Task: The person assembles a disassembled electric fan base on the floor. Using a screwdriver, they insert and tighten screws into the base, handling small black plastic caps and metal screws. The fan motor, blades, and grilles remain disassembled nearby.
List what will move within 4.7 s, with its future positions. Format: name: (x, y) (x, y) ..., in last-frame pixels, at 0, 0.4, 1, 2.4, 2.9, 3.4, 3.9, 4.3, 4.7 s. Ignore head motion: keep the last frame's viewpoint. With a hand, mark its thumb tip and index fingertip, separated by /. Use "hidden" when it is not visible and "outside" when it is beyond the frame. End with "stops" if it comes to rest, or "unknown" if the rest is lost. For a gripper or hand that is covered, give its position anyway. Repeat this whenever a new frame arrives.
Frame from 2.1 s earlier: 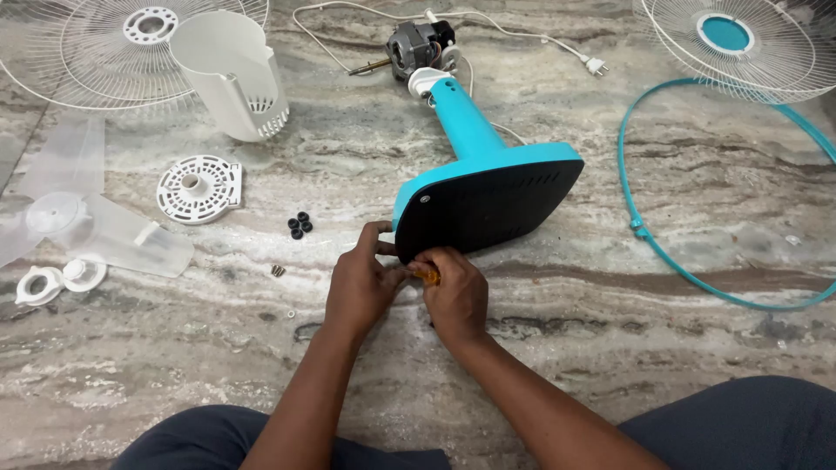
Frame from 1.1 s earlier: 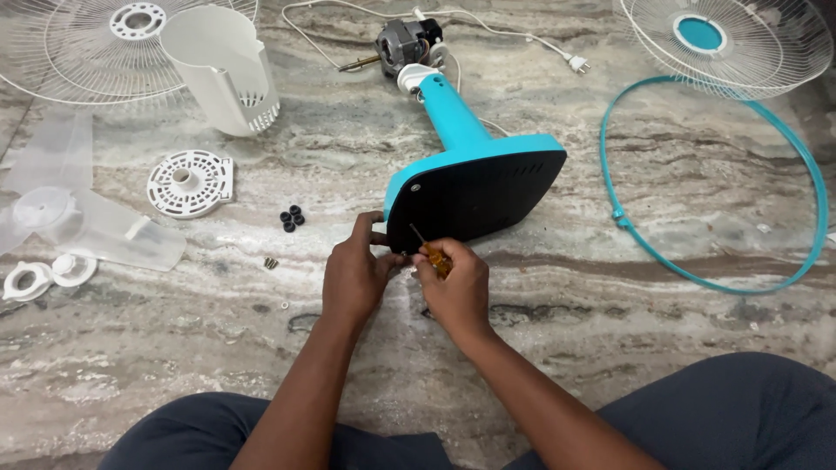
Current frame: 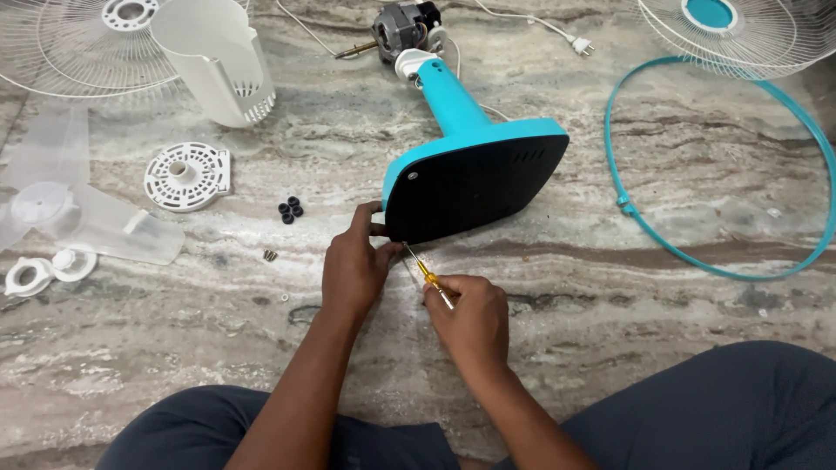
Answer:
right hand: (426, 286)/(432, 283) (428, 286)/(435, 282) (426, 287)/(436, 275) (428, 272)/(435, 276) (421, 276)/(436, 278) (424, 270)/(429, 285) (421, 273)/(428, 307) (423, 292)/(441, 271) (422, 280)/(429, 285)

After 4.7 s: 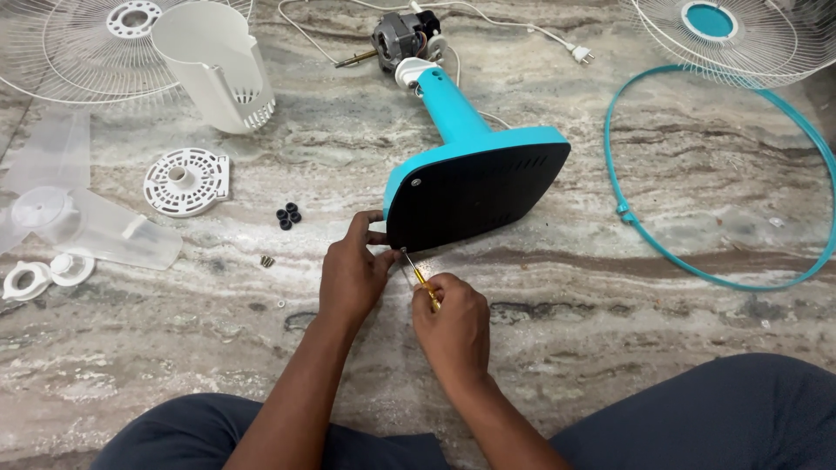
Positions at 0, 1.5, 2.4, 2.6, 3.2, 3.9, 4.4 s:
right hand: (420, 286)/(426, 290) (418, 294)/(433, 286) (423, 296)/(434, 281) (419, 297)/(427, 290) (417, 283)/(407, 287) (415, 286)/(427, 296) (421, 279)/(407, 295)

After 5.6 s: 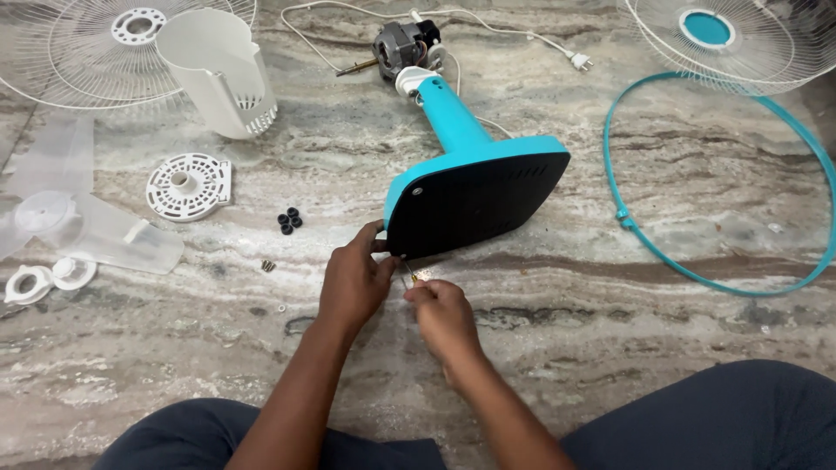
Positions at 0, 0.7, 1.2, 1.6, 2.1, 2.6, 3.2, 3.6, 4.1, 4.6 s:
yellow-handled screwdriver: (414, 278) (417, 281) (415, 283) (416, 280) (435, 273) (428, 280) (427, 289) (427, 297) (418, 306) (420, 305)
left hand: (394, 263)/(389, 221) (396, 262)/(388, 223) (396, 264)/(390, 227) (396, 265)/(390, 225) (401, 264)/(388, 227) (398, 262)/(386, 226) (340, 289)/(331, 284) (333, 307)/(322, 300) (333, 303)/(322, 297) (344, 298)/(323, 299)
right hand: (412, 288)/(409, 300) (413, 289)/(425, 305) (425, 284)/(421, 301) (419, 285)/(414, 308) (425, 286)/(420, 298) (411, 292)/(413, 304) (409, 303)/(411, 296) (411, 316)/(412, 306) (408, 330)/(410, 317) (407, 327)/(407, 318)

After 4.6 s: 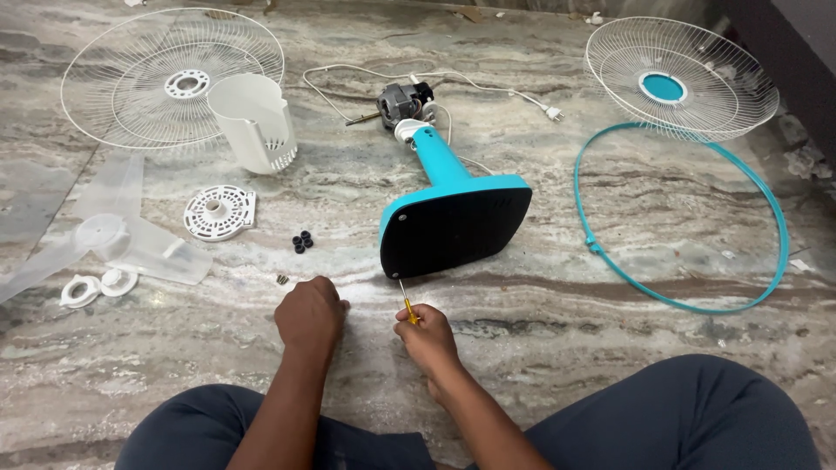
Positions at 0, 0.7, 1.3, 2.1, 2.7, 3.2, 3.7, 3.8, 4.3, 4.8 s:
yellow-handled screwdriver: (410, 309) (409, 312) (433, 289) (448, 263) (443, 259) (434, 265) (432, 267) (433, 265) (532, 207) (519, 213)
turquoise and black fan base with motor: (452, 210) (452, 210) (452, 210) (452, 210) (452, 210) (452, 210) (448, 207) (443, 207) (432, 205) (440, 207)
small metal screw: hidden hidden (382, 293) (379, 286) (425, 269) (418, 277) (417, 278) (418, 278) (503, 206) (496, 211)
left hand: (345, 304)/(328, 305) (362, 296)/(359, 294) (405, 294)/(398, 280) (414, 274)/(405, 269) (381, 258)/(368, 252) (388, 269)/(376, 270) (385, 257)/(374, 234) (376, 254)/(367, 233) (381, 239)/(353, 195) (424, 224)/(421, 169)
right hand: (398, 328)/(399, 321) (397, 328)/(398, 321) (418, 296)/(415, 303) (430, 279)/(432, 279) (427, 272)/(429, 270) (421, 282)/(426, 277) (418, 281)/(423, 280) (419, 280)/(424, 283) (504, 213)/(505, 211) (495, 212)/(497, 213)

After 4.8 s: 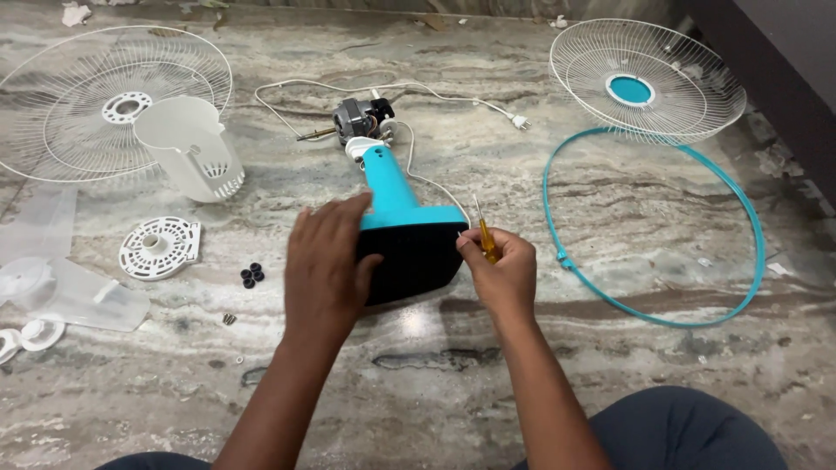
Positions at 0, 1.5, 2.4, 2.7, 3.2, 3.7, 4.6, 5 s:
yellow-handled screwdriver: (486, 236) (457, 239) (453, 243) stops
small black plastic cap: (246, 274) (251, 261) (317, 252) hidden hidden hidden (303, 247) (305, 247)
small metal screw: (460, 235) (431, 241) (429, 245) stops
left hand: (375, 259)/(365, 198) (252, 263)/(244, 263) (319, 260)/(305, 246) (324, 257)/(303, 245) (320, 249)/(279, 220) (311, 243)/(288, 221) (322, 254)/(291, 226) (319, 251)/(292, 242)
right hand: (459, 237)/(462, 237) (431, 244)/(435, 248) (431, 249)/(433, 252) stops

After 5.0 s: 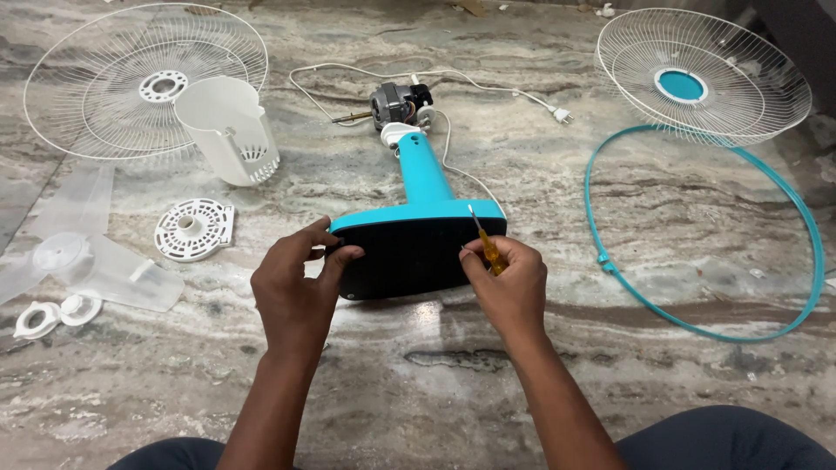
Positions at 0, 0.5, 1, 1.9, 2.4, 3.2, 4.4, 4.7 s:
yellow-handled screwdriver: (487, 244) (486, 245) (487, 243) (479, 249) (453, 259) (449, 262) (438, 268) (427, 284)
small black plastic cap: (344, 242) (347, 242) (351, 242) (296, 253) (274, 257) stops
small metal screw: (462, 247) (461, 248) (463, 247) (455, 253) (433, 269) (430, 271) (422, 282) (417, 300)
left hand: (357, 246)/(331, 236) (357, 243)/(338, 239) (359, 246)/(341, 239) (287, 246)/(277, 224) (280, 271)/(274, 261) (253, 257)/(248, 250) (350, 298)/(350, 308) (352, 297)/(355, 306)
right hand: (465, 251)/(467, 254) (463, 253)/(465, 257) (465, 251)/(467, 255) (457, 256)/(459, 259) (440, 275)/(437, 270) (435, 277)/(435, 270) (425, 286)/(429, 282) (419, 304)/(422, 299)

